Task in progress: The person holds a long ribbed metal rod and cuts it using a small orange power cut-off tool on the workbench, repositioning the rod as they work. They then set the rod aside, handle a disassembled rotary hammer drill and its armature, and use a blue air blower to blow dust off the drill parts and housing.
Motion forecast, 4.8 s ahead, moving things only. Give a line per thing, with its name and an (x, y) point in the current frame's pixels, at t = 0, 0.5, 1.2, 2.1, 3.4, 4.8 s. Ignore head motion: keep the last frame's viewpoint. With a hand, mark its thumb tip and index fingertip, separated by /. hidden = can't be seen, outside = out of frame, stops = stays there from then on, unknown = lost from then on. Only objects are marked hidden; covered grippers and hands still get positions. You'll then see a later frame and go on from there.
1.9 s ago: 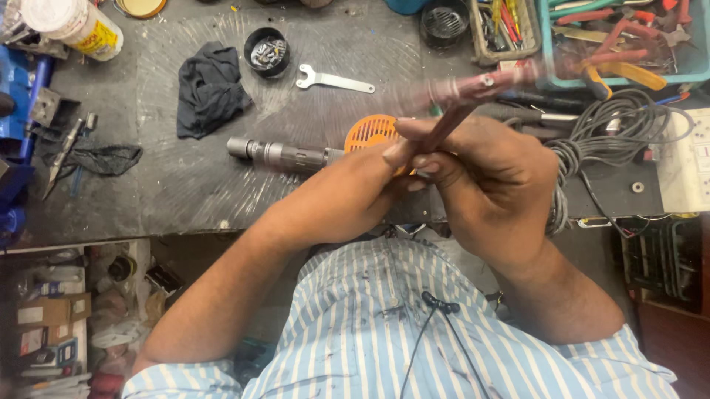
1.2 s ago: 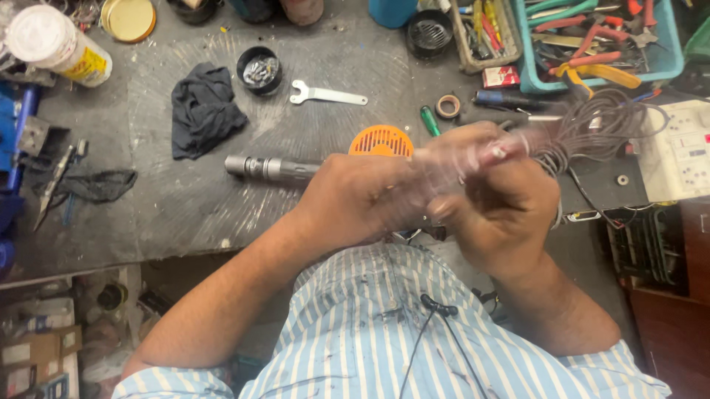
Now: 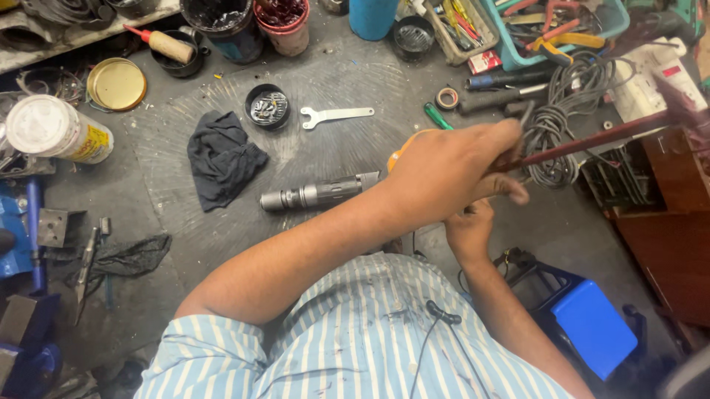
red ribbed T-handle rod wrench: (588, 142) (572, 152) (461, 78) (263, 85) (412, 44) (387, 110)
orange and grey rotary hammer drill: (366, 185) (366, 185) (366, 185) (366, 185) (408, 176) (391, 180)
left hand: (509, 190)/(495, 156) (518, 196)/(498, 165) (462, 156)/(473, 135) (270, 134)/(266, 129) (395, 90)/(412, 75) (334, 113)/(333, 91)
right hand: (443, 198)/(449, 195) (438, 199)/(447, 189) (433, 199)/(445, 182) (379, 189)/(381, 186) (418, 141)/(419, 125) (401, 56)/(458, 46)

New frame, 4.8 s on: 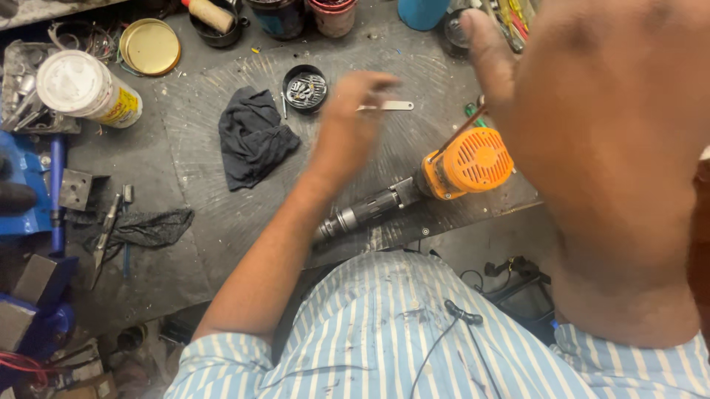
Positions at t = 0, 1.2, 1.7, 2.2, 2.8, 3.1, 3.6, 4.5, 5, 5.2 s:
red ribbed T-handle rod wrench: (472, 117) (492, 67) hidden hidden (509, 110) (537, 75) (554, 45) (555, 83) (554, 36) (577, 68)
left hand: (386, 107)/(389, 84) (498, 215)/(522, 207) unknown
right hand: (503, 61)/(572, 58) (517, 63)/outside unknown

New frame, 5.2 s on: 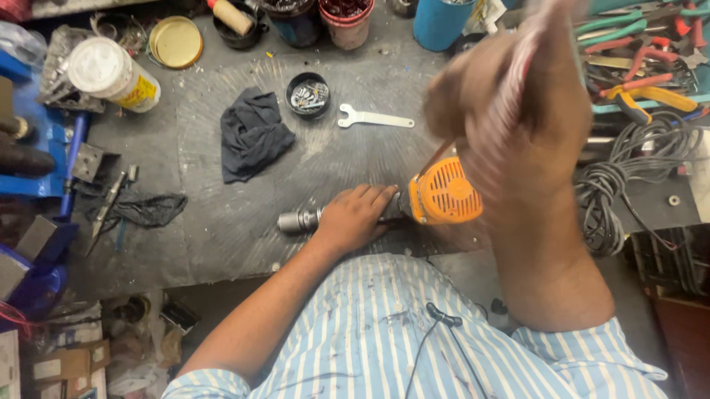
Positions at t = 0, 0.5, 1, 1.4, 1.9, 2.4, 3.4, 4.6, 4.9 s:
red ribbed T-handle rod wrench: (505, 94) (518, 65) (518, 50) (525, 66) (499, 61) (466, 84) (456, 98) (478, 95) (474, 86)
left hand: (387, 228)/(393, 187) (387, 228)/(394, 187) (386, 229)/(394, 188) (389, 227)/(395, 185) (447, 149)/(461, 124) (450, 145)/(441, 129) (448, 154)/(454, 119) (445, 148)/(451, 106) (451, 158)/(473, 103)
right hand: (541, 45)/(463, 79) (541, 2)/(484, 76) (545, 35)/(489, 48) (490, 61)/(478, 60) (433, 88)/(468, 75) (427, 102)/(454, 75) (435, 115)/(456, 89) (440, 116)/(444, 92) (450, 105)/(459, 81)

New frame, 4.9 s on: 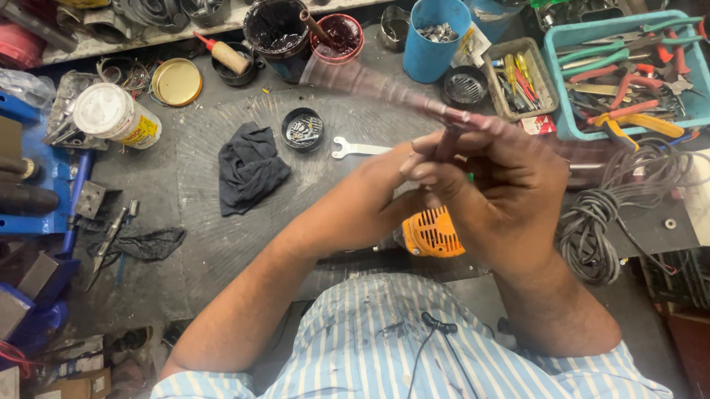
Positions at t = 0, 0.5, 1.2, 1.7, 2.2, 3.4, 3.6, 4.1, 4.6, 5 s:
red ribbed T-handle rod wrench: (449, 139) (445, 142) (458, 143) (455, 140) (446, 157) (503, 241) (501, 252) (482, 274) (481, 280) (516, 245)
orange and grey rotary hammer drill: (405, 234) (405, 234) (405, 234) (405, 234) (405, 234) (405, 234) (405, 234) (405, 234) (405, 234) (432, 232)
left hand: (434, 202)/(451, 152) (423, 197)/(433, 151) (423, 195)/(431, 171) (418, 205)/(409, 183) (406, 219)/(415, 206) (401, 254)/(407, 242) (407, 265)/(414, 250) (415, 274)/(422, 263) (414, 273)/(416, 260) (448, 274)/(450, 257)
right hand: (425, 161)/(432, 138) (406, 177)/(417, 146) (418, 179)/(412, 147) (412, 173)/(406, 134) (427, 166)/(427, 145) (464, 264)/(464, 244) (455, 272)/(455, 260) (445, 289)/(447, 284) (445, 294)/(449, 287) (470, 275)/(493, 278)

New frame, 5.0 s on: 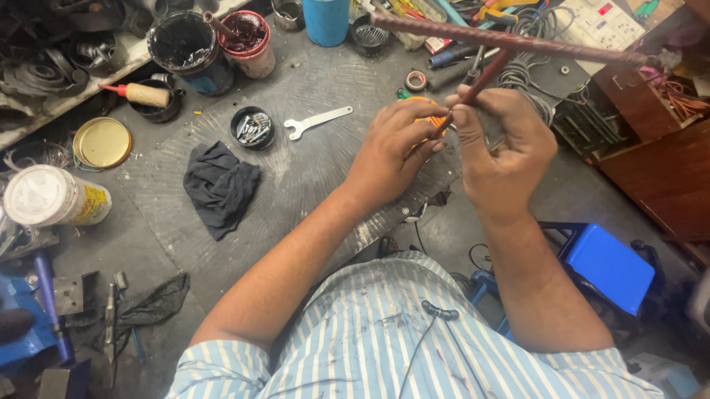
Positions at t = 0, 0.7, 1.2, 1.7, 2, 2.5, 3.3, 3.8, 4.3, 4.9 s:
red ribbed T-handle rod wrench: (483, 80) (508, 70) (513, 49) (517, 65) (506, 71) (528, 67) (463, 73) (457, 73) (462, 79) (441, 85)
orange and grey rotary hammer drill: (413, 133) (424, 132) (432, 131) (431, 137) (434, 141) (439, 142) (472, 130) stops
left hand: (443, 147)/(438, 133) (452, 137)/(464, 110) (446, 161)/(446, 126) (445, 162)/(452, 118) (446, 163)/(452, 122) (447, 162)/(454, 120) (445, 150)/(449, 135) (433, 156)/(449, 119) (448, 145)/(434, 108) (437, 147)/(425, 126)
right hand: (465, 112)/(481, 103) (389, 69)/(445, 16) outside/(506, 12) (551, 35)/(497, 81) (554, 53)/(504, 72) (572, 33)/(521, 58) (497, 93)/(468, 68) (448, 102)/(445, 86) (443, 118)/(444, 87) (440, 133)/(439, 90)

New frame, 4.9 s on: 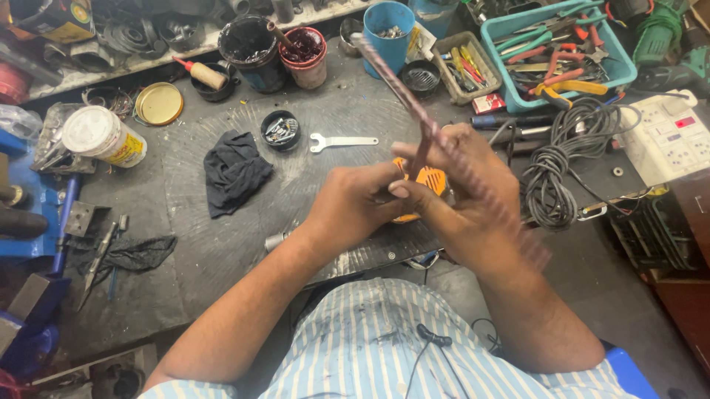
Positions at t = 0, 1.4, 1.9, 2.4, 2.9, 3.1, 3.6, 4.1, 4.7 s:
red ribbed T-handle rod wrench: (424, 146) (435, 142) (435, 149) (407, 159) (425, 149) (437, 146) (441, 154) (441, 156) (505, 168)
left hand: (413, 204)/(408, 181) (416, 205)/(418, 170) (412, 203)/(416, 177) (409, 207)/(419, 189) (401, 203)/(408, 189) (413, 201)/(409, 174) (416, 205)/(411, 184) (400, 222)/(386, 215) (319, 158)/(306, 154)
right hand: (396, 192)/(407, 150) (406, 186)/(409, 155) (404, 185)/(410, 155) (402, 190)/(405, 166) (405, 186)/(407, 162) (405, 184)/(407, 162) (407, 192)/(408, 172) (417, 184)/(410, 166) (611, 140)/(596, 121)

